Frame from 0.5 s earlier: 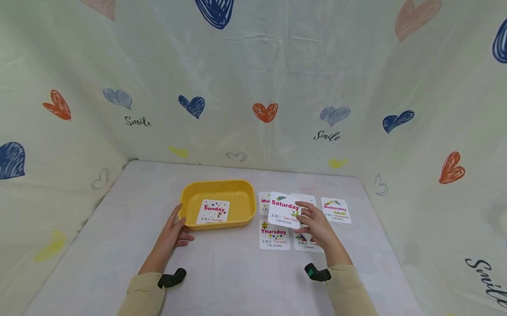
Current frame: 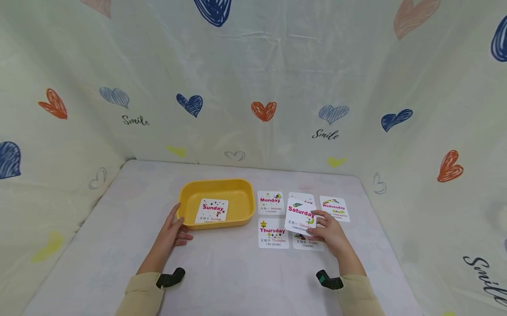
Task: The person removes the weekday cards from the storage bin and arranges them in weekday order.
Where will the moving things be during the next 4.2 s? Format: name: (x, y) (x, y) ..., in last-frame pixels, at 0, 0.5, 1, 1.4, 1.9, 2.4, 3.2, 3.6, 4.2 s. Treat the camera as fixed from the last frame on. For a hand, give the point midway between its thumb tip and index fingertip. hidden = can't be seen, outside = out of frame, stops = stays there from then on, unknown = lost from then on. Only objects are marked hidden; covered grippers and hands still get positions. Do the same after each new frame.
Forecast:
Saturday card: (300, 217) (319, 223) (334, 229) (340, 235) stops
right hand: (309, 222) (328, 227) (343, 234) (349, 239) (351, 242) (350, 242) (347, 243) (347, 243) (334, 230)

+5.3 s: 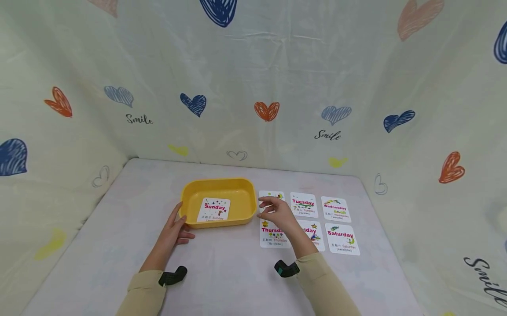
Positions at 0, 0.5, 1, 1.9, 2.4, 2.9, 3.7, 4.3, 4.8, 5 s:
Sunday card: (214, 210) (214, 210) (214, 210) (214, 210) (215, 208) (215, 206) (224, 196) (247, 209) (265, 227) (267, 237)
right hand: (256, 209) (235, 203) (222, 205) (219, 211) (222, 204) (224, 201) (238, 191) (260, 199) (277, 218) (280, 227)

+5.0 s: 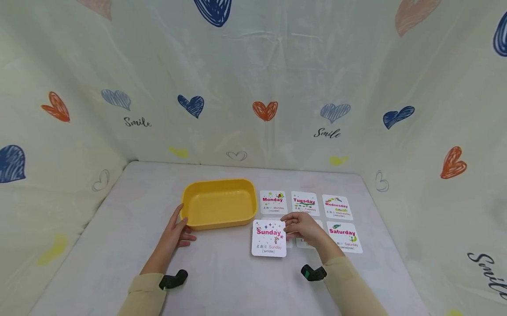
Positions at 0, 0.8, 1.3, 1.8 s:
Sunday card: (269, 238) (277, 265) (279, 271) (281, 270)
right hand: (281, 227) (287, 252) (290, 258) (289, 259)

